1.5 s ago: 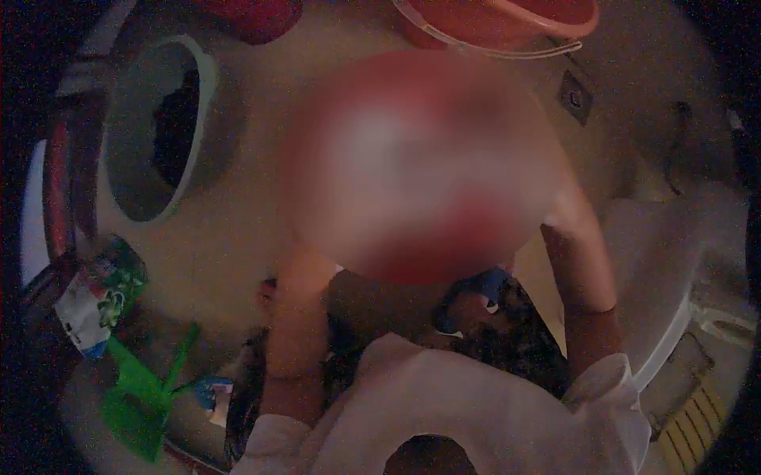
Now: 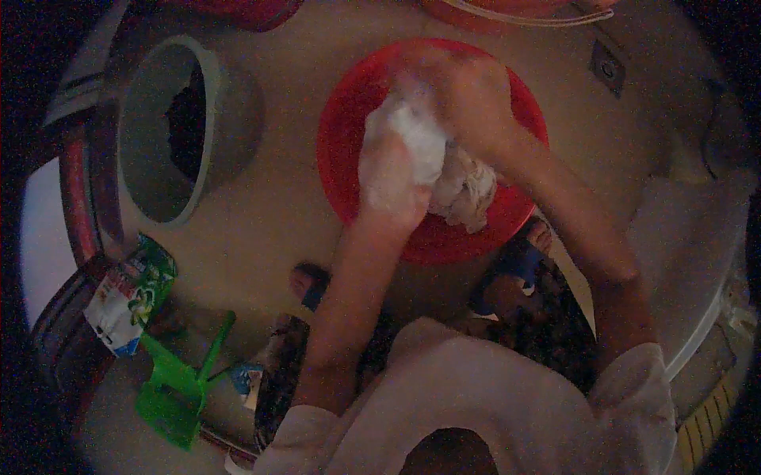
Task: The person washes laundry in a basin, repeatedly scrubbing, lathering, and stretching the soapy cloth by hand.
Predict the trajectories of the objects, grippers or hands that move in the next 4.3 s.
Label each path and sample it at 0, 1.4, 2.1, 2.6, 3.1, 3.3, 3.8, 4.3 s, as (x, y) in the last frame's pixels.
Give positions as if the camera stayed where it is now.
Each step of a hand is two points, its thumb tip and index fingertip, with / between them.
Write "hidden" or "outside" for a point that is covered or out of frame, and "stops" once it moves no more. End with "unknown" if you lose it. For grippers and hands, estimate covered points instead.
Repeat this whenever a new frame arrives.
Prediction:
white soapy garment: (438, 160) (378, 175) (427, 149) (446, 175) (410, 166) (409, 172) (424, 170) (464, 140)
left hand: (412, 140)/(405, 111) (331, 157)/(324, 101) (372, 116)/(376, 106) (387, 147)/(407, 124) (352, 145)/(340, 114) (368, 142)/(358, 101) (346, 182)/(351, 142) (409, 123)/(435, 113)
right hand: (406, 125)/(395, 104) (438, 129)/(408, 71) (442, 53)/(437, 68) (392, 131)/(395, 114) (416, 97)/(410, 66) (441, 159)/(436, 130) (526, 81)/(499, 76) (399, 165)/(404, 154)

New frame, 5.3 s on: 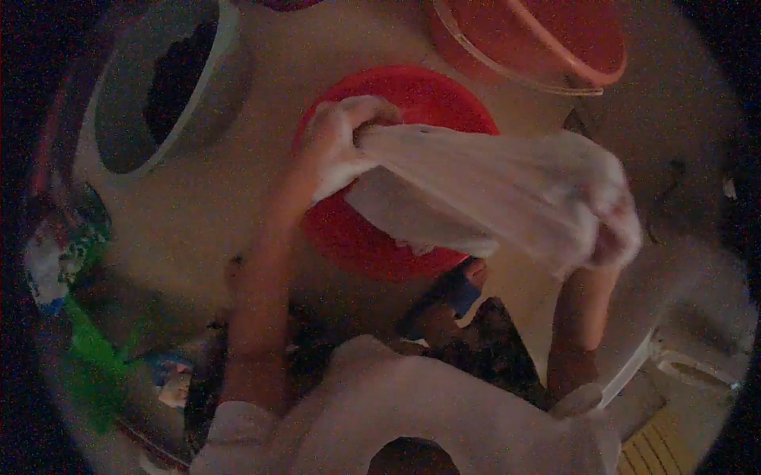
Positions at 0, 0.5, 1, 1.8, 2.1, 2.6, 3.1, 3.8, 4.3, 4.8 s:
white soapy garment: (470, 190) (388, 203) (395, 182) (410, 179) (445, 160) (398, 158) (402, 162) (398, 174) (415, 144) (422, 153)
left hand: (391, 161)/(392, 123) (325, 196)/(327, 167) (404, 187)/(397, 159) (416, 170)/(415, 168) (389, 169)/(375, 156) (335, 132)/(353, 115) (422, 176)/(420, 139) (391, 155)/(400, 131) (368, 149)/(373, 124) (406, 141)/(399, 125)
right hand: (581, 228)/(581, 190) (473, 235)/(488, 172) (426, 166)/(414, 156) (432, 178)/(422, 124) (540, 138)/(513, 103) (481, 159)/(471, 135) (385, 146)/(382, 135) (420, 162)/(411, 137) (472, 106)/(460, 89) (386, 173)/(380, 156)

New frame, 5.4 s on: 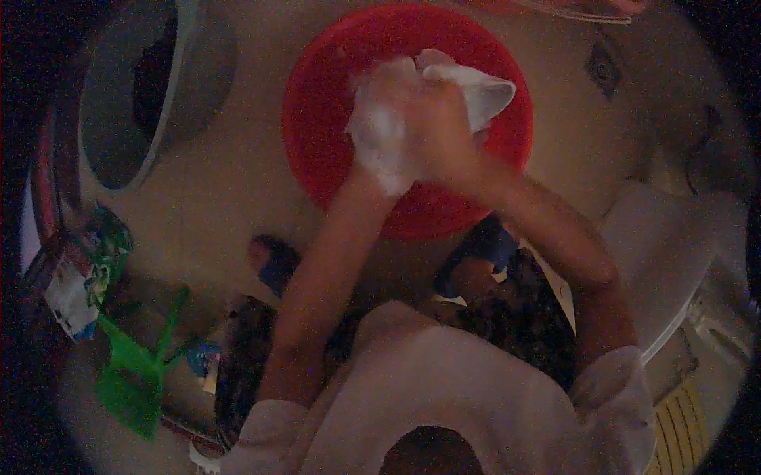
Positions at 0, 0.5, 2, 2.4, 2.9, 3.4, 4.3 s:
white soapy garment: (434, 101) (402, 121) (392, 134) (413, 123) (404, 134) (404, 117) (387, 117)
left hand: (432, 110)/(415, 71) (367, 124)/(369, 92) (366, 120)/(367, 107) (393, 133)/(381, 106) (371, 150)/(369, 105) (402, 126)/(386, 83) (323, 75)/(387, 80)
right hand: (402, 106)/(404, 84) (432, 66)/(426, 45) (398, 113)/(400, 83) (428, 112)/(412, 86) (491, 127)/(433, 122) (403, 102)/(407, 77) (425, 80)/(428, 42)

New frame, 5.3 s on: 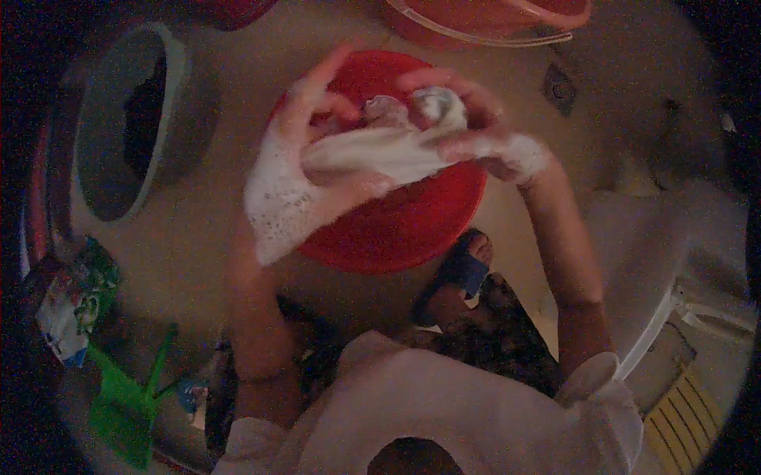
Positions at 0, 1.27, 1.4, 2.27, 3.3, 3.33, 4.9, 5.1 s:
white soapy garment: (398, 142) (386, 138) (378, 147) (394, 159) (388, 133) (402, 112) (445, 91) (436, 128)
left hand: (380, 179)/(336, 59) (401, 132)/(389, 120) (349, 115)/(366, 116) (379, 160)/(376, 132) (368, 111)/(376, 101) (371, 113)/(371, 96) (455, 84)/(462, 81) (442, 89)/(443, 87)
right hand: (446, 155)/(409, 92) (351, 124)/(358, 118) (354, 101)/(359, 91) (405, 89)/(396, 52) (327, 159)/(328, 141) (322, 153)/(324, 134) (444, 104)/(441, 94) (427, 100)/(422, 87)

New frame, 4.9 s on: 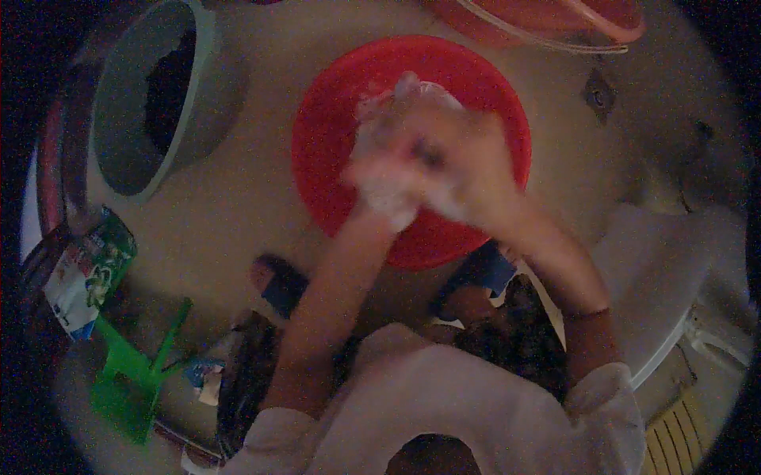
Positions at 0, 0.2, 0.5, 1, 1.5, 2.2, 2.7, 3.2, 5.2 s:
white soapy garment: (410, 113) (416, 148) (457, 123) (429, 129) (446, 89) (411, 136) (393, 124) (409, 106) (416, 108)
left hand: (422, 102)/(436, 94) (417, 104)/(425, 98) (422, 89)/(444, 85) (407, 59)/(402, 47) (364, 54)/(402, 55) (366, 115)/(380, 106) (339, 81)/(351, 62) (360, 77)/(389, 72) (332, 106)/(366, 95)
right hand: (405, 132)/(405, 118) (404, 117)/(396, 103) (421, 113)/(419, 93) (453, 124)/(445, 98) (508, 4)/(480, 9) (305, 155)/(314, 145) (440, 129)/(428, 92) (431, 42)/(427, 39) (357, 120)/(355, 106)

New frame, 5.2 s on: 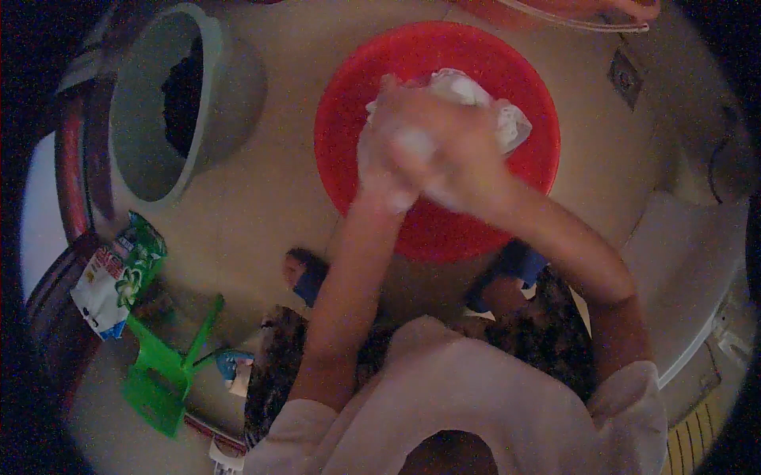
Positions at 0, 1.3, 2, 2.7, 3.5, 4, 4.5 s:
white soapy garment: (458, 107) (445, 121) (454, 115) (417, 112) (393, 92) (410, 88) (451, 73)
left hand: (369, 106)/(402, 93) (427, 133)/(419, 116) (399, 110)/(412, 102) (372, 86)/(402, 79) (252, 102)/(313, 64) (294, 71)/(307, 61) (374, 98)/(355, 64)
right hand: (402, 122)/(399, 108) (387, 109)/(390, 107) (368, 141)/(373, 144) (375, 92)/(377, 90) (481, 29)/(503, 68) (485, 34)/(488, 54) (539, 44)/(530, 43)

